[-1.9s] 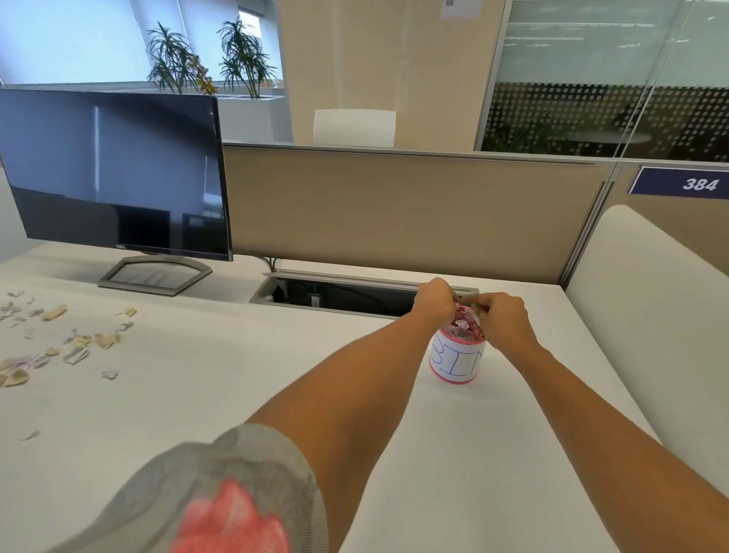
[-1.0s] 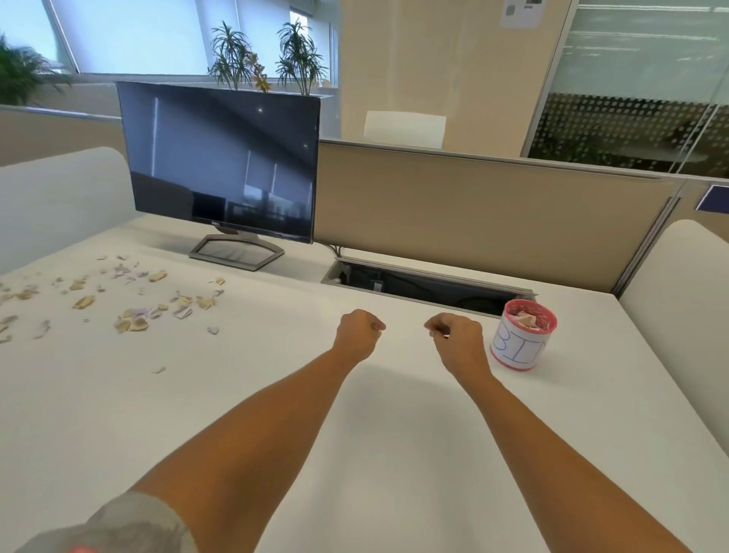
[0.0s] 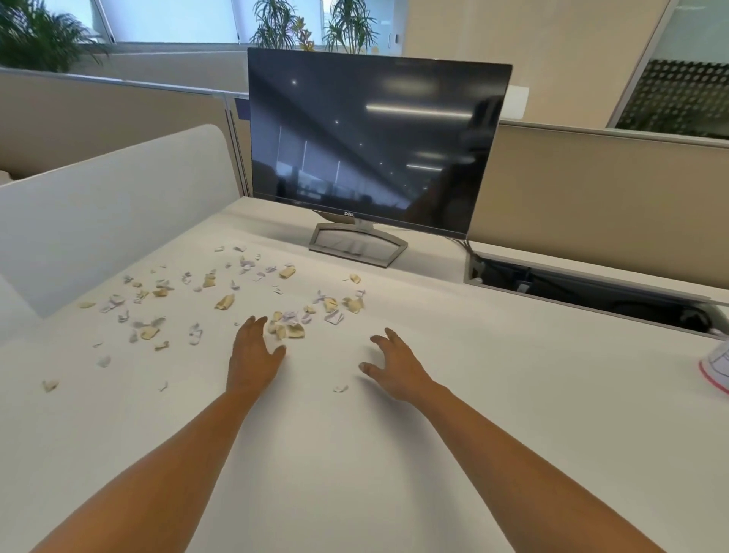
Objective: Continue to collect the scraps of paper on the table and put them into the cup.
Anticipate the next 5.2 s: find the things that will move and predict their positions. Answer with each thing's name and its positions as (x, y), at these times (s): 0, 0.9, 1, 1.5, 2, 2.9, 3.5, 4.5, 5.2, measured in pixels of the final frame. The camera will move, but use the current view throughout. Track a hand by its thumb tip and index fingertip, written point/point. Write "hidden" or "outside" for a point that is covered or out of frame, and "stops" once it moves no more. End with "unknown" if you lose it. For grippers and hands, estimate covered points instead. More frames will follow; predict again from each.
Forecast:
bunch of yellow and white paper scraps: (288, 330) (307, 337) (310, 338) (343, 350) (381, 362) (710, 371) outside hidden hidden
left hand: (280, 345)/(262, 317) (291, 334)/(310, 328) (307, 338)/(318, 339) (299, 357)/(306, 365) (370, 357)/(376, 354) (717, 369)/(698, 361) outside (710, 352)/(705, 348) (414, 360)/(420, 356)
right hand: (361, 361)/(371, 333) (343, 399)/(332, 386) (347, 406)/(339, 391) (402, 394)/(390, 397) (493, 404)/(475, 404) outside outside outside (491, 380)/(468, 384)

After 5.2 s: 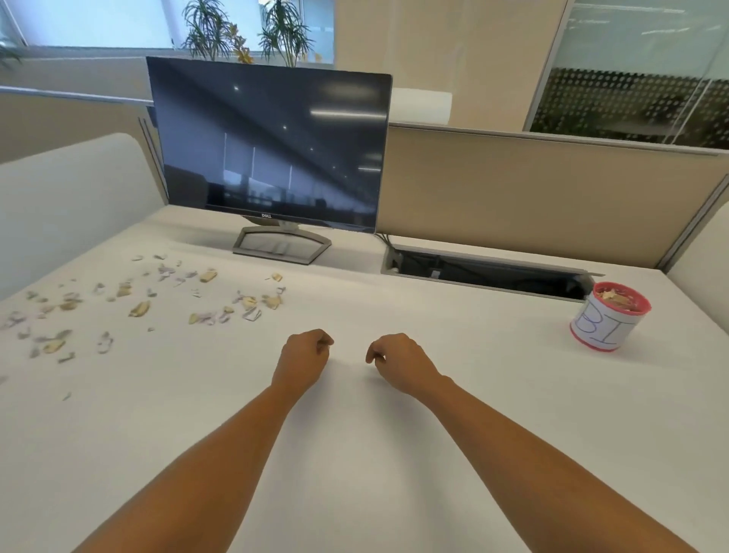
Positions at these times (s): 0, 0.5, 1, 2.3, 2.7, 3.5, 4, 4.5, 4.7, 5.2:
bunch of white and lilac paper scraps: (252, 312) (252, 312) hidden hidden (421, 355) (663, 307) (644, 286) (620, 290) hidden hidden
left hand: (320, 345)/(329, 341) (206, 333)/(205, 310) (216, 324)/(227, 304) (233, 357)/(248, 352) (351, 359)/(360, 356) (619, 281)/(614, 277) (621, 274)/(620, 273) (600, 280)/(589, 273) (625, 310)/(600, 275) (626, 321)/(595, 281)
right hand: (386, 355)/(369, 361) (271, 337)/(265, 326) (250, 320)/(237, 299) (316, 350)/(306, 352) (436, 349)/(422, 353) (654, 303)/(649, 298) (644, 284)/(627, 276) (620, 285)/(615, 279) (614, 298)/(609, 293) (611, 302)/(601, 297)

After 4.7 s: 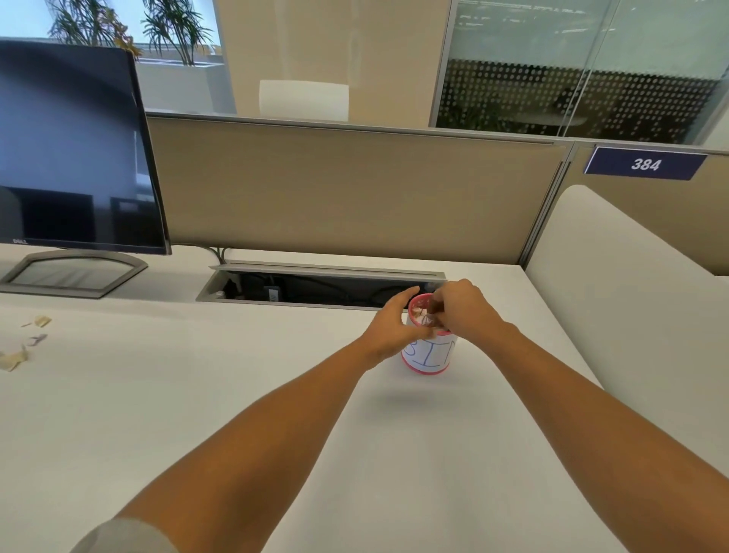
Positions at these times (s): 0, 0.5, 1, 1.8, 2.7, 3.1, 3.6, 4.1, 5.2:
bunch of yellow paper scraps: (11, 359) (11, 359) (11, 359) (11, 359) (11, 359) (11, 359) (11, 359) (15, 359) (36, 420)
left hand: (434, 330)/(417, 288) (440, 340)/(417, 294) (439, 340)/(416, 294) (423, 347)/(394, 293) (237, 471)/(234, 427) (58, 454)/(75, 422) outside outside outside
right hand: (431, 313)/(432, 306) (430, 318)/(426, 311) (424, 322)/(419, 311) (431, 302)/(420, 297) (283, 457)/(300, 420) (103, 459)/(149, 414) outside/(33, 370) (9, 365)/(36, 329) (45, 415)/(52, 417)

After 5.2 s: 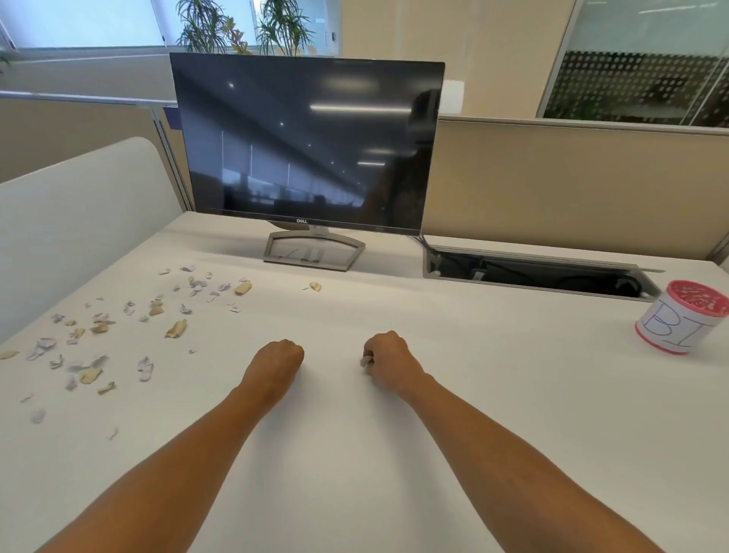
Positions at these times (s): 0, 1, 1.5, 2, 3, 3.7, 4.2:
bunch of yellow paper scraps: (366, 360) (691, 325) (713, 280) (716, 283) hidden hidden hidden
bunch of small lilac paper scraps: hidden (605, 335) (682, 291) (713, 284) hidden hidden hidden
left hand: (282, 363)/(286, 369) (601, 326)/(594, 323) (680, 293)/(668, 288) (716, 279)/(703, 276) (705, 272)/(701, 269) (513, 355)/(517, 353) (265, 391)/(275, 383)
right hand: (373, 356)/(370, 360) (697, 327)/(685, 321) (714, 281)/(708, 279) (727, 279)/(718, 273) outside/(708, 280) (589, 356)/(569, 355) (382, 376)/(364, 383)

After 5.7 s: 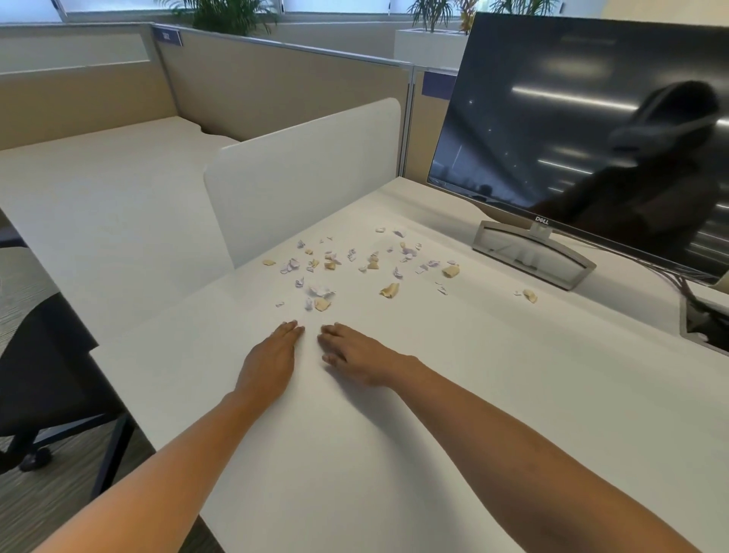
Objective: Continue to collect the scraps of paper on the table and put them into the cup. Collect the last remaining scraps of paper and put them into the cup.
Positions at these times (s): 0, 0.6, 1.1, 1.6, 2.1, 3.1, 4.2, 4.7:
left hand: (287, 339)/(299, 320) (301, 370)/(309, 381) (424, 409)/(428, 409) outside outside outside (560, 402)/(564, 394) (296, 343)/(296, 330)
right hand: (327, 353)/(326, 336) (390, 393)/(380, 397) (573, 452)/(553, 449) outside outside outside (689, 455)/(665, 445) (422, 359)/(414, 354)

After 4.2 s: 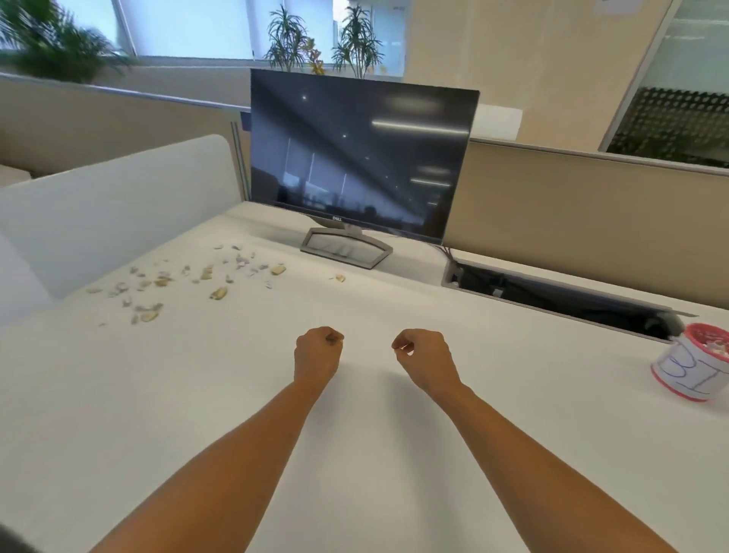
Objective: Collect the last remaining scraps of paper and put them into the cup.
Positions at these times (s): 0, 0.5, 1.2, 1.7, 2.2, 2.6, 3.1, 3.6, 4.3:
bunch of mixed paper scraps: (148, 314) (148, 314) (139, 319) (133, 321) (171, 340) (247, 348) (419, 360) (634, 360) (727, 334)
left hand: (330, 340)/(339, 336) (113, 350)/(114, 341) (108, 309)/(137, 288) (92, 332)/(121, 309) (86, 339)/(90, 345) (131, 355)/(143, 358) (337, 363)/(352, 357) (567, 366)/(576, 366) (724, 324)/(716, 323)
right hand: (402, 350)/(393, 349) (231, 336)/(228, 336) (135, 321)/(137, 299) (143, 324)/(145, 334) (190, 340)/(181, 348) (260, 349)/(255, 355) (434, 365)/(419, 361) (651, 365)/(631, 352) outside

